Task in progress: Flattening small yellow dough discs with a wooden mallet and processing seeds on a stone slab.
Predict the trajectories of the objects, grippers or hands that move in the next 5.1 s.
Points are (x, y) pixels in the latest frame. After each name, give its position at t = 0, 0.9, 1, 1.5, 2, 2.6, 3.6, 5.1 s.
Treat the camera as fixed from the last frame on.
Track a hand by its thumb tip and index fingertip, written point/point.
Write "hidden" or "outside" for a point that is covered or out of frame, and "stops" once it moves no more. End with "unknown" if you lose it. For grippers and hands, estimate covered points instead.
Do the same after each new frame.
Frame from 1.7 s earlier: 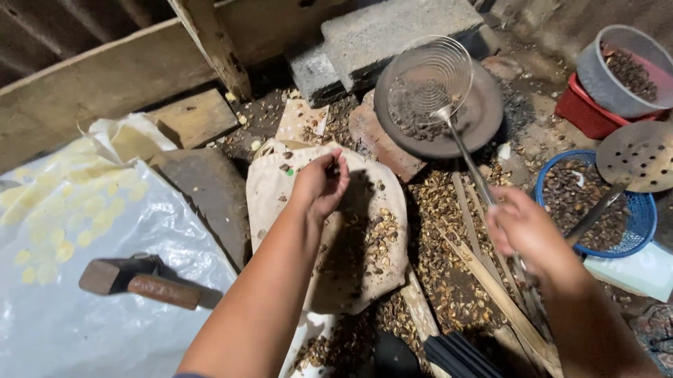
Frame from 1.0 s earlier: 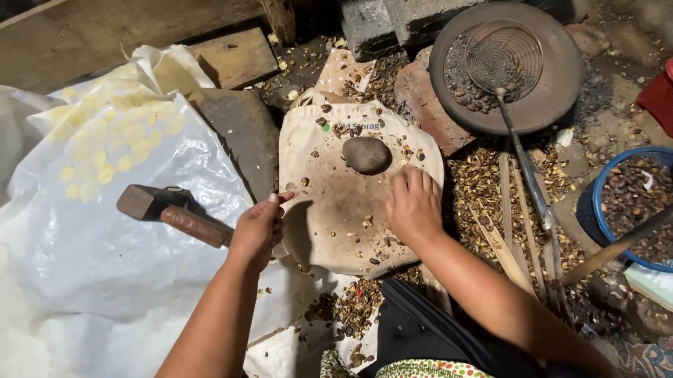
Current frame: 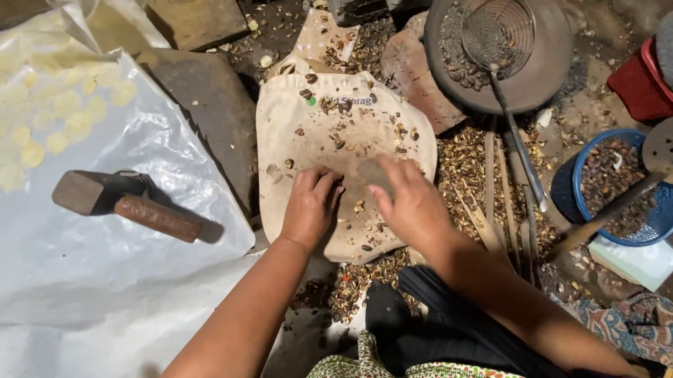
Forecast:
round gray stone: (376, 175) (357, 176) (358, 165) (362, 171) (361, 174) (361, 175) (346, 159) (377, 151)
few pale yellow kernels: hidden hidden hidden hidden hidden hidden (332, 188) (323, 202)
left hand: (343, 188)/(340, 174) (326, 191)/(323, 182) (326, 186)/(324, 178) (343, 190)/(336, 168) (342, 193)/(319, 161) (346, 206)/(305, 164) (343, 204)/(304, 165) (262, 179)/(319, 174)
right hand: (377, 186)/(379, 157) (350, 185)/(345, 164) (354, 178)/(351, 150) (363, 181)/(363, 154) (360, 186)/(360, 158) (360, 192)/(361, 166) (345, 175)/(338, 148) (345, 207)/(341, 200)

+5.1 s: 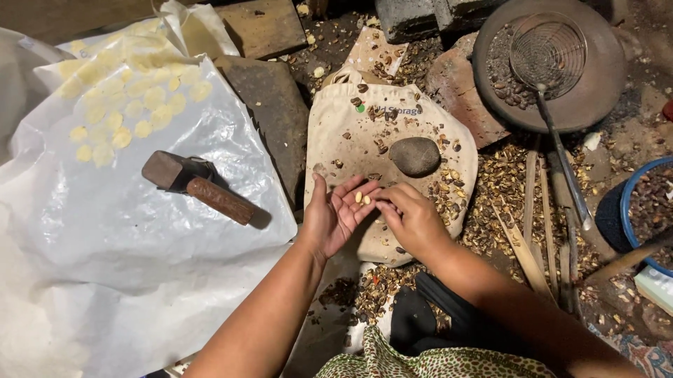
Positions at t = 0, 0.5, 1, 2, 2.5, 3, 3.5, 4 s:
square-headed mallet with wooden handle: (196, 186) (196, 186) (196, 186) (189, 53) (211, 79) (174, 61) (169, 74) (203, 125)
few pale yellow kernels: (362, 198) (393, 193) (331, 166) (216, 114) hidden hidden hidden hidden
left hand: (310, 172)/(360, 174) (366, 190)/(373, 174) (283, 107)/(306, 90) (217, 122)/(211, 119) (174, 139)/(170, 136) (193, 128)/(182, 122) (159, 157)/(154, 158) (170, 159)/(161, 159)
right hand: (383, 205)/(379, 198) (402, 205)/(403, 194) (396, 145)/(385, 134) (178, 83)/(206, 99) (202, 104)/(231, 97) (169, 90)/(184, 79) (167, 109)/(198, 103) (278, 175)/(284, 175)

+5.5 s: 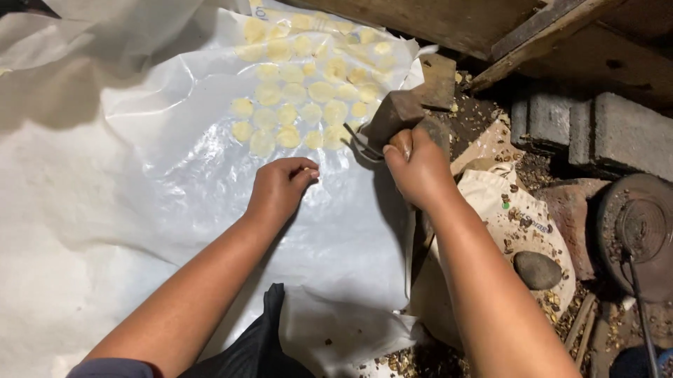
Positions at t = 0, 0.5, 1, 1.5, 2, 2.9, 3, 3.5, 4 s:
long-handled wire skimmer: (628, 255) (628, 255) (628, 255) (628, 255) (656, 265) outside outside outside outside
square-headed mallet with wooden handle: (396, 128) (450, 125) (411, 140) (415, 130) (420, 165) stops
left hand: (316, 178)/(318, 172) (369, 163)/(369, 158) (336, 198)/(334, 184) (349, 205)/(333, 161) (353, 208)/(337, 163) (547, 367)/(558, 324) outside/(584, 374) (511, 301)/(514, 264) (519, 308)/(515, 262)
right hand: (387, 155)/(407, 150) (419, 148)/(438, 150) (396, 161)/(415, 166) (395, 157)/(415, 163) (498, 254)/(511, 242) outside outside outside outside

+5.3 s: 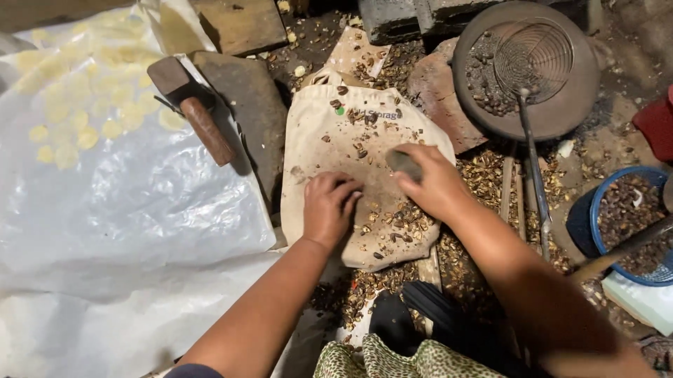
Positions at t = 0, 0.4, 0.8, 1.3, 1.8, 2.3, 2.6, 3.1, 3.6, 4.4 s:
round gray stone: (405, 164) (379, 192) (378, 185) (370, 179) (366, 178) (359, 183) (359, 176) (353, 177) (347, 193) (342, 186)
left hand: (359, 193)/(360, 185) (350, 195)/(351, 184) (350, 191)/(346, 185) (336, 195)/(335, 179) (347, 196)/(343, 179) (331, 197)/(328, 185) (344, 194)/(331, 180) (331, 198)/(328, 186) (334, 203)/(323, 180) (330, 208)/(313, 182)
right hand: (398, 181)/(397, 148) (369, 201)/(369, 174) (375, 196)/(381, 172) (360, 187)/(367, 161) (358, 188)/(360, 161) (354, 193)/(357, 166) (353, 193)/(358, 170) (350, 195)/(353, 171) (342, 203)/(340, 177) (338, 197)/(336, 170)

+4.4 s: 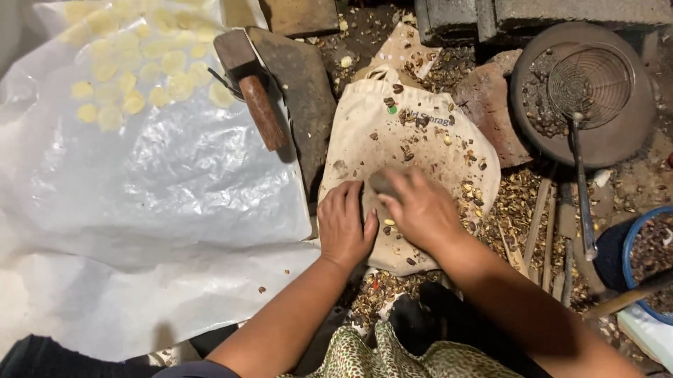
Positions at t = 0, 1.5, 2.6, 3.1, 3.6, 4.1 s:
round gray stone: (386, 185) (410, 164) (396, 166) (427, 170) (484, 179) (484, 179)
left hand: (373, 206)/(361, 177) (384, 178)/(381, 166) (374, 174)/(372, 170) (372, 178)/(374, 175) (397, 219)/(400, 214) (394, 220)/(399, 214)
right hand: (385, 196)/(386, 168) (404, 182)/(408, 155) (392, 181)/(398, 152) (423, 186)/(423, 157) (418, 215)/(421, 209) (413, 212)/(415, 206)

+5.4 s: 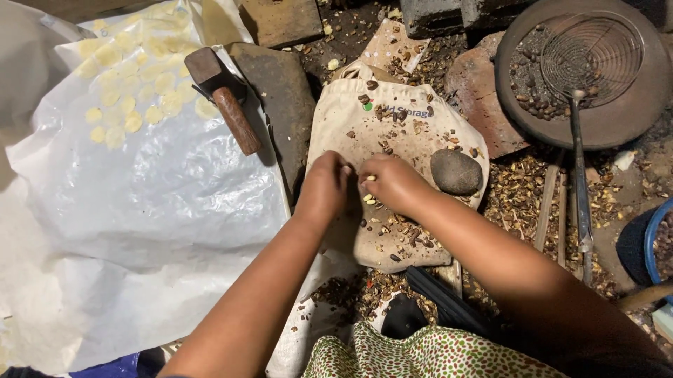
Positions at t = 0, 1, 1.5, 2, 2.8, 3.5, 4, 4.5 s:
square-headed mallet with wooden handle: (223, 98) (223, 98) (223, 98) (223, 98) (223, 98) (197, 103) (173, 125) (157, 104)
handful of pale yellow kernels: (369, 191) (340, 184) (363, 200) (325, 211) hidden hidden hidden hidden
left hand: (344, 172)/(342, 168) (346, 188)/(354, 186) (349, 182)/(371, 176) (309, 199)/(332, 184) (112, 133)/(120, 147) (156, 145)/(152, 142) (134, 148)/(133, 141) (128, 162)/(120, 154)
right hand: (370, 186)/(365, 178) (385, 182)/(381, 172) (407, 174)/(396, 161) (338, 209)/(335, 202) (234, 142)/(258, 117) (188, 129)/(216, 125) (167, 140)/(195, 129) (154, 128)/(184, 116)

